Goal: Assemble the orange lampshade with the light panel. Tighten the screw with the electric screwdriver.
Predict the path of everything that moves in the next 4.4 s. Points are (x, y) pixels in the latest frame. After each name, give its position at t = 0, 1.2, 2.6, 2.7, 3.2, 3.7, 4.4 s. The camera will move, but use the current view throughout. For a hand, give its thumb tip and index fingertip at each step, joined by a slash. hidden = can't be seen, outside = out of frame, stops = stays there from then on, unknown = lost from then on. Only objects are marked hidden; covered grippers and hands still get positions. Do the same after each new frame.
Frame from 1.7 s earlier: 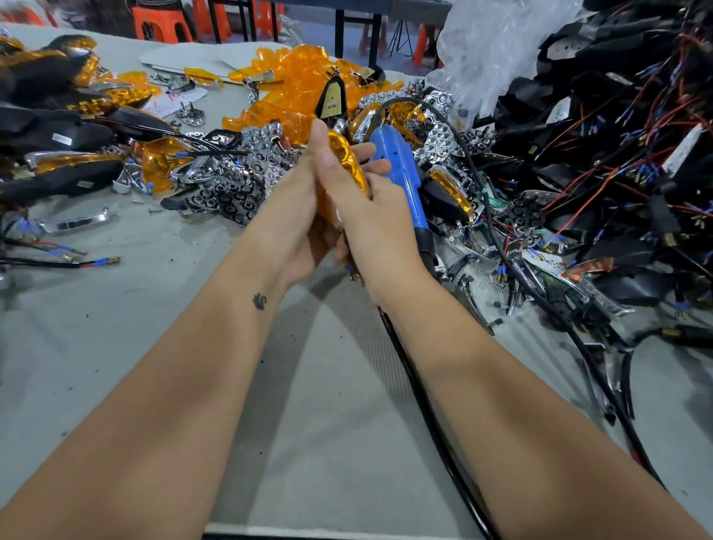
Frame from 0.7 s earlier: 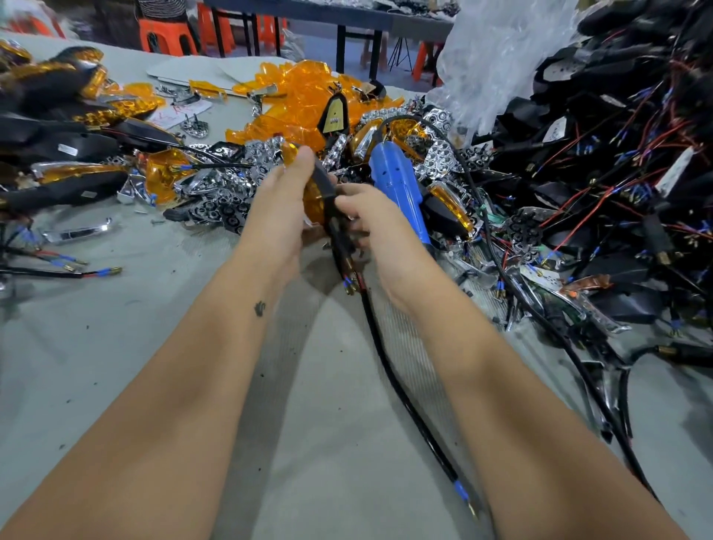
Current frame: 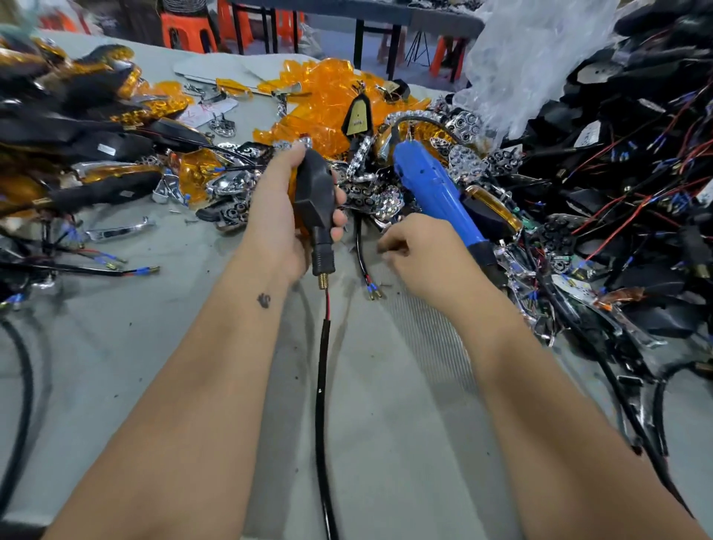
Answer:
turn signal lamp with orange lampshade: (312, 195) (352, 203) (366, 225) (366, 224) (363, 221) (350, 221) (347, 219)
blue electric screwdriver: (443, 207) (443, 207) (443, 207) (443, 207) (443, 207) (434, 197) (490, 154)
left hand: (308, 148)/(338, 182) (354, 170)/(375, 194) (371, 189)/(401, 213) (371, 190)/(403, 215) (381, 181)/(388, 200) (359, 182)/(371, 199) (355, 185)/(360, 194)
right hand: (387, 248)/(378, 249) (388, 241)/(386, 240) (397, 213)/(388, 201) (397, 212)/(391, 202) (408, 195)/(393, 182) (430, 233)/(458, 177) (449, 169)/(452, 151)

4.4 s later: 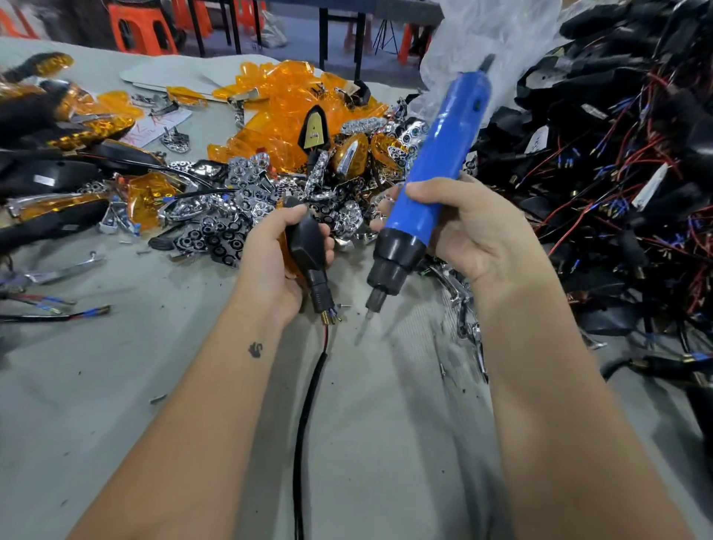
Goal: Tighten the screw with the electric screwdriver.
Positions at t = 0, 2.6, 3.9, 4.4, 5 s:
turn signal lamp with orange lampshade: (303, 243) (329, 239) (326, 225) (286, 236) (315, 235)
blue electric screwdriver: (435, 178) hidden (501, 215) (488, 196) (466, 209)
left hand: (308, 210)/(315, 216) (361, 265)/(321, 191) (357, 238)/(333, 182) (257, 198)/(289, 211) (288, 202)/(321, 206)

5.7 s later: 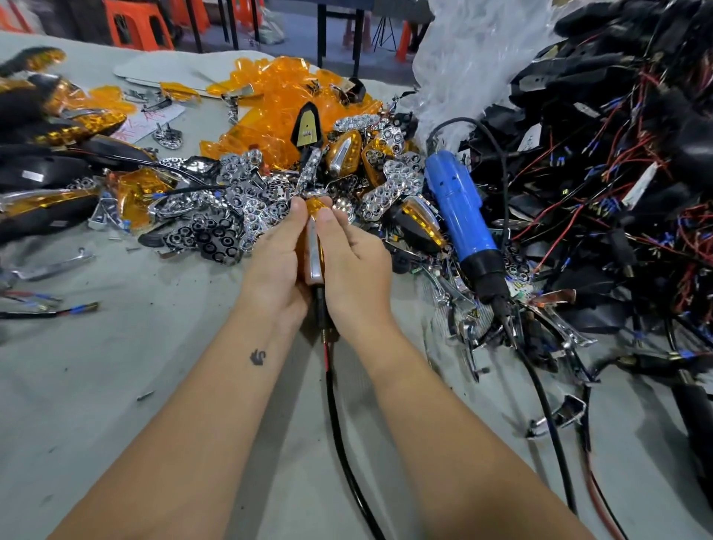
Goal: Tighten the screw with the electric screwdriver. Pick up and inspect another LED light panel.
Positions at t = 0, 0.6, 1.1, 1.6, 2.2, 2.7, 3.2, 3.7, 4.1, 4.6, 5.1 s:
turn signal lamp with orange lampshade: (313, 243) (332, 241) (354, 212) (54, 173) (38, 165) stops
black wired housing with white LED panel: hidden hidden hidden hidden hidden hidden hidden hidden hidden (542, 183) (357, 214)
left hand: (305, 199)/(334, 205) (319, 199)/(347, 203) (313, 228)/(324, 217) outside/(20, 193) (155, 141)/(181, 133) (452, 258)/(481, 250) (419, 265)/(449, 260) (423, 260)/(453, 259) (423, 266)/(453, 264) (413, 257)/(442, 234) (367, 214)/(366, 184)
right hand: (320, 210)/(305, 250) (338, 205)/(308, 238) (376, 197)/(352, 195) (107, 313)/(119, 301) (192, 281)/(167, 285) (518, 238)/(496, 235) (551, 215)/(544, 205) (537, 223)/(524, 224) (573, 177)/(563, 154) (517, 199)/(553, 161) (383, 238)/(403, 174)

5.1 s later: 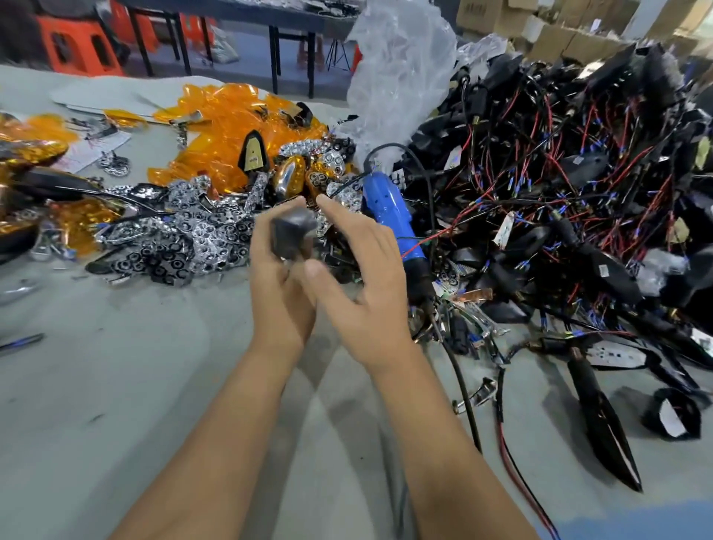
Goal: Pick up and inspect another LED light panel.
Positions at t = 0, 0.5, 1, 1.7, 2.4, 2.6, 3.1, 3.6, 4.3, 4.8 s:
black wired housing with white LED panel: (293, 234) (215, 209) (242, 225) (246, 224) (258, 229) (257, 230) (266, 239) (277, 241) (288, 243) (291, 232)
chrome LED reflector plate: hidden (284, 237) (284, 237) (286, 235) (315, 217) (315, 207) (318, 227) (291, 241) (290, 239) (299, 226)
left hand: (302, 234)/(299, 207) (236, 231)/(256, 234) (248, 240)/(254, 231) (245, 239)/(240, 210) (259, 235)/(260, 231) (261, 236)/(265, 225) (265, 234)/(273, 221) (258, 229)/(293, 230) (278, 240)/(300, 234) (301, 248)/(297, 221)
right hand: (313, 255)/(326, 199) (353, 265)/(344, 251) (257, 340)/(272, 332) (278, 264)/(280, 232) (311, 238)/(316, 212) (318, 236)/(309, 228) (313, 223)/(324, 218) (287, 232)/(303, 205) (289, 234)/(302, 202) (296, 223)/(307, 216)

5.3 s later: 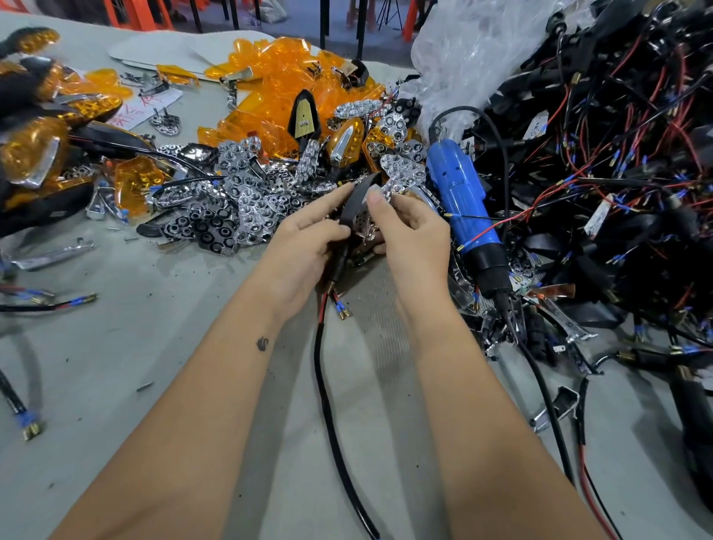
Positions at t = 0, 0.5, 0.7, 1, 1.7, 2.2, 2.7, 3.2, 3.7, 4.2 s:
black wired housing with white LED panel: (356, 205) (357, 203) (358, 201) (354, 204) (356, 225) (359, 214) (406, 199) stops
chrome LED reflector plate: (369, 207) (375, 201) (373, 196) (365, 203) (362, 220) (362, 208) (410, 194) stops
left hand: (349, 233)/(360, 189) (357, 228)/(354, 184) (360, 229)/(355, 184) (360, 224)/(357, 186) (339, 222)/(356, 220) (336, 208)/(354, 187) (344, 257)/(343, 267) (354, 281)/(349, 284) (343, 270)/(338, 278) (330, 259)/(331, 259)
right hand: (368, 188)/(377, 196) (361, 190)/(376, 194) (353, 192)/(371, 187) (375, 193)/(361, 198) (378, 187)/(362, 209) (362, 194)/(356, 217) (414, 180)/(410, 176) (399, 188)/(405, 177) (392, 197)/(392, 182) (394, 191)/(422, 186)

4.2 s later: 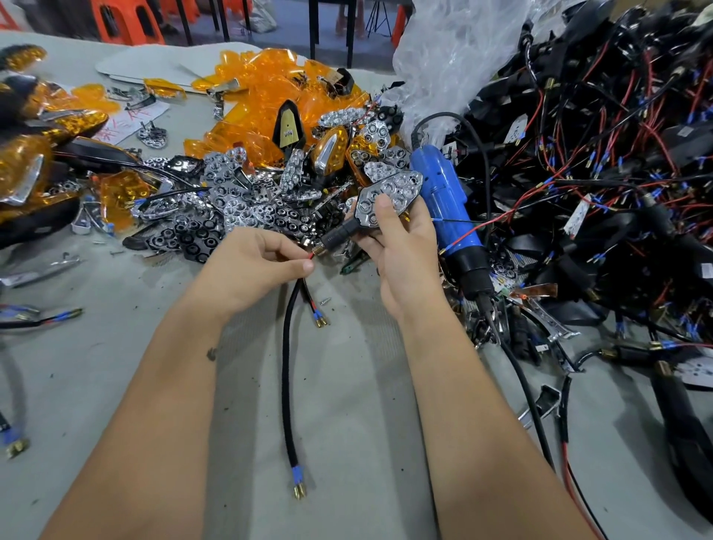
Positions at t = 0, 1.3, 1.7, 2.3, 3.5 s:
black wired housing with white LED panel: (384, 202) (391, 209) (389, 210) (399, 208) (397, 212)
chrome LED reflector plate: (389, 197) (397, 206) (394, 206) (405, 204) (402, 210)
left hand: (315, 266)/(315, 266) (299, 232)/(306, 241) (298, 235)/(308, 248) (290, 229)/(304, 223) (290, 221)/(299, 230)
right hand: (375, 196)/(404, 191) (372, 204)/(405, 195) (369, 212)/(387, 194) (383, 202)/(398, 192) (374, 206)/(397, 194)

